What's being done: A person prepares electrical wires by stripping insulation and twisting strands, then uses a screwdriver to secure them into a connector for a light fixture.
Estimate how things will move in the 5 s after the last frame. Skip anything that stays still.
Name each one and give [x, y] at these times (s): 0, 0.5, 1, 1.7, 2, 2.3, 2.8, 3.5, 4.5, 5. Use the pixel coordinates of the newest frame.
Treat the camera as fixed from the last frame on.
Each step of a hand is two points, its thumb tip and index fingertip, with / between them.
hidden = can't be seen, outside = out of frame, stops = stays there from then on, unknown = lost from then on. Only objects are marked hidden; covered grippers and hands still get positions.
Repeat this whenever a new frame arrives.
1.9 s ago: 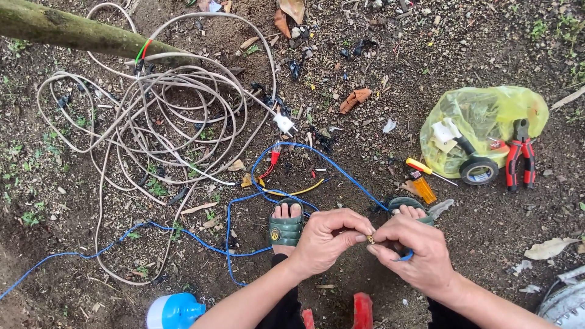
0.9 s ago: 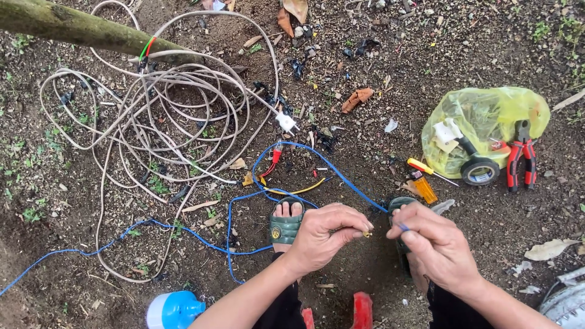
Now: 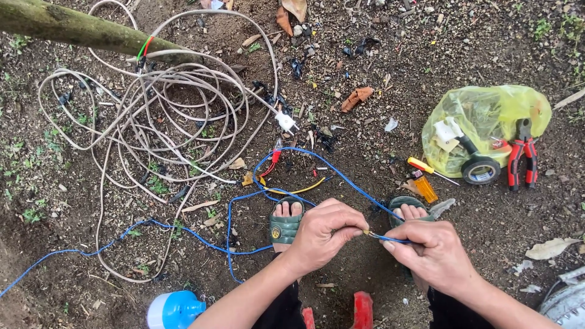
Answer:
blue electrical wire: [351, 183] [355, 177] [356, 172] [359, 166] [360, 165] [362, 163] [357, 173] [354, 172] [350, 176] [349, 175]
left hand: [363, 234]/[366, 228] [364, 235]/[364, 229] [365, 235]/[367, 231] [369, 237]/[368, 236] [372, 237]/[369, 237] [370, 240]/[369, 240] [372, 240]/[370, 239] [368, 240]/[368, 237] [368, 243]/[367, 242] [365, 237]/[365, 234]
right hand: [391, 245]/[388, 244] [387, 241]/[385, 238] [385, 237]/[385, 231] [388, 242]/[387, 235] [389, 244]/[385, 237] [389, 244]/[386, 239] [386, 243]/[385, 239] [382, 244]/[383, 239] [382, 243]/[384, 239] [378, 237]/[381, 235]

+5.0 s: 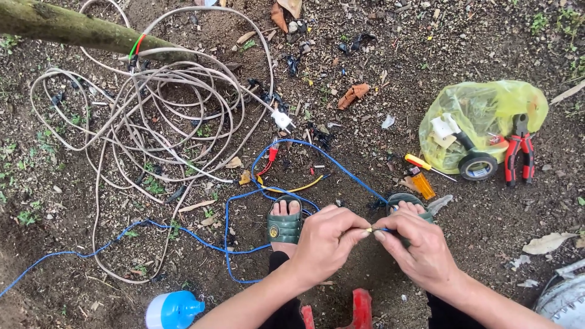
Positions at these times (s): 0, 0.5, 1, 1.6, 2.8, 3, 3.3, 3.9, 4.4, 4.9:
blue electrical wire: [347, 173] [345, 174] [343, 178] [346, 180] [348, 178] [348, 179] [350, 180] [357, 173] [364, 170] [354, 175]
right hand: [377, 234]/[379, 232] [383, 234]/[380, 232] [385, 238]/[386, 238] [383, 240]/[383, 236] [389, 243]/[386, 245] [388, 243]/[385, 243] [386, 241]/[384, 241] [387, 242]/[387, 236] [383, 240]/[385, 236] [383, 243]/[384, 241]

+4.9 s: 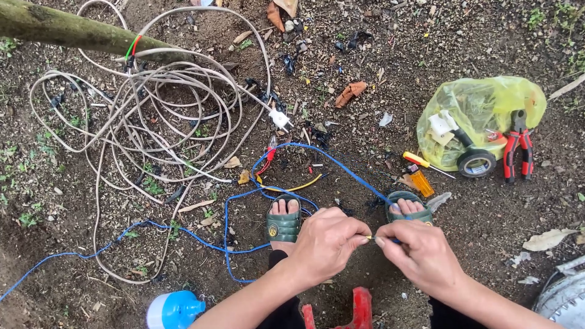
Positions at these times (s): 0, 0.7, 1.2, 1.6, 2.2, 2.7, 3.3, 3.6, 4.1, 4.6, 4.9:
blue electrical wire: [353, 175] [345, 182] [348, 173] [352, 170] [352, 169] [352, 171] [350, 171] [349, 171] [350, 170] [347, 172] [327, 175]
small brass connector pin: [368, 238] [367, 238] [365, 229] [369, 235] [366, 235] [362, 229] [366, 227] [369, 227] [371, 218] [371, 213] [376, 221]
left hand: [365, 240]/[364, 236] [363, 237]/[362, 237] [365, 239]/[367, 215] [362, 238]/[365, 234] [358, 238]/[364, 236] [362, 233]/[363, 227] [363, 232]/[363, 227] [366, 231]/[367, 223] [374, 232]/[379, 218] [368, 222]/[369, 225] [368, 223]/[366, 199]
right hand: [383, 243]/[384, 240] [377, 238]/[378, 246] [381, 236]/[381, 240] [378, 238]/[379, 242] [376, 239]/[377, 241] [375, 239]/[371, 226] [374, 238]/[369, 220] [374, 240]/[374, 230] [375, 232]/[373, 221] [389, 224]/[382, 207] [381, 222]/[378, 222]

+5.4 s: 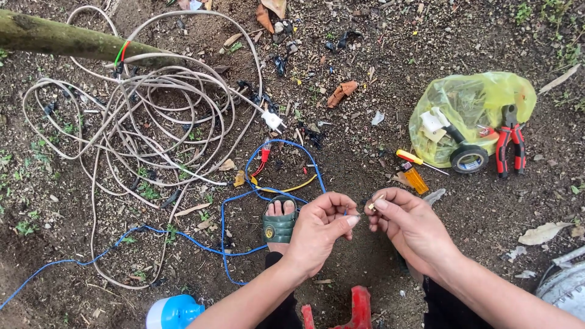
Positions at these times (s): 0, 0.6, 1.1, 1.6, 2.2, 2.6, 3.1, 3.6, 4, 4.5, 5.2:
blue electrical wire: [318, 174] [314, 169] [314, 169] [315, 169] [317, 171] [317, 172] [318, 171] [319, 168] [315, 168] [291, 223] [279, 300]
small brass connector pin: [371, 207] [372, 209] [372, 210] [372, 212] [372, 215] [369, 217] [365, 216] [351, 202] [325, 193] [240, 267] outside
yellow and red screwdriver: [420, 162] [420, 162] [420, 162] [420, 162] [420, 162] [420, 162] [420, 162] [408, 153] [419, 148] [415, 150] [439, 170]
left hand: [355, 221]/[354, 208] [354, 219]/[345, 185] [355, 221]/[345, 188] [355, 223]/[345, 190] [358, 223]/[352, 197] [353, 224]/[344, 183] [350, 220]/[345, 186] [341, 207]/[333, 182] [316, 201]/[305, 176] [235, 277]/[216, 246] outside
right hand: [380, 201]/[373, 200] [378, 204]/[372, 205] [375, 214]/[372, 208] [372, 217]/[367, 211] [370, 220]/[367, 216] [366, 222]/[366, 220] [360, 223]/[360, 220] [408, 160]/[412, 151] [426, 150]/[428, 144] [419, 157]/[421, 149] [431, 167]/[444, 166]

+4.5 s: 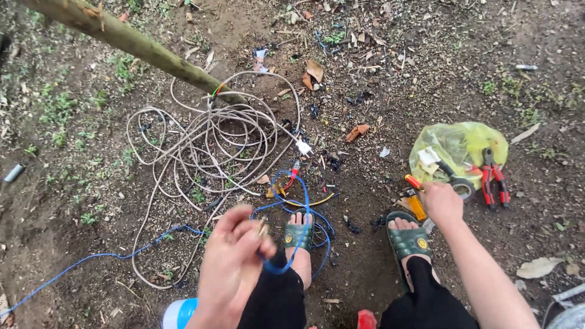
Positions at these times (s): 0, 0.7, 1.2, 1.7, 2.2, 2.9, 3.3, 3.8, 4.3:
blue electrical wire: [305, 201] [289, 263] [304, 304] [338, 301] [341, 310] [331, 301] [321, 292] [319, 287] [323, 286]
small brass connector pin: [263, 229] [237, 307] [294, 256] [332, 256] [330, 261] [318, 256] [308, 250] [304, 245] [311, 246]
yellow and red screwdriver: [415, 183] [432, 190] outside outside outside outside [412, 300] [409, 290] [416, 287]
left hand: [258, 235]/[248, 211] [233, 316]/[219, 291] [285, 264]/[276, 243] [319, 262]/[317, 241] [320, 267]/[316, 246] [313, 264]/[305, 243] [302, 257]/[293, 237] [298, 253]/[290, 233] [305, 252]/[294, 234]
right hand: [421, 193]/[424, 188] [428, 195]/[439, 194] outside outside outside outside [430, 314]/[442, 311] [426, 300]/[437, 296] [427, 297]/[440, 290]

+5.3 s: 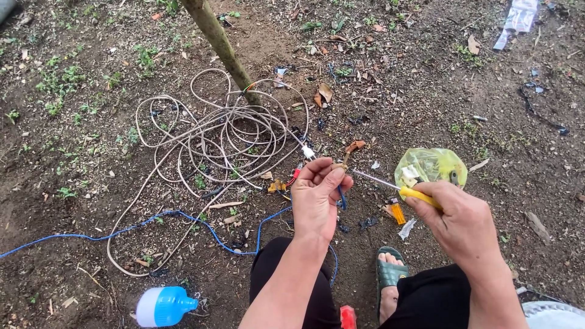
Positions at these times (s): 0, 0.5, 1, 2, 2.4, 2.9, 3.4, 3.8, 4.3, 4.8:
blue electrical wire: [344, 200] [341, 201] [339, 202] [339, 202] [337, 198] [334, 198] [333, 198] [333, 199] [333, 199] [277, 220]
small brass connector pin: [340, 166] [340, 168] [339, 169] [343, 170] [341, 171] [339, 173] [338, 173] [340, 173] [341, 174] [356, 178]
yellow and red screwdriver: [405, 191] [405, 192] [402, 195] [396, 199] [389, 199] [384, 205] [377, 210] [366, 198] [372, 214] [383, 204]
left hand: [337, 171]/[328, 161] [336, 171]/[327, 162] [335, 171]/[328, 162] [340, 173]/[333, 160] [336, 174]/[334, 164] [335, 174]/[335, 166] [334, 173]/[333, 167] [335, 174]/[334, 168] [336, 175]/[336, 168] [350, 180]/[350, 174]
right hand: [412, 200]/[416, 190] [409, 198]/[415, 186] [402, 201]/[407, 192] [395, 206]/[388, 196] [391, 203]/[383, 196] [384, 214]/[380, 199] [381, 201]/[370, 204] [369, 206]/[359, 194] [372, 207]/[361, 199] [357, 198]/[355, 189]

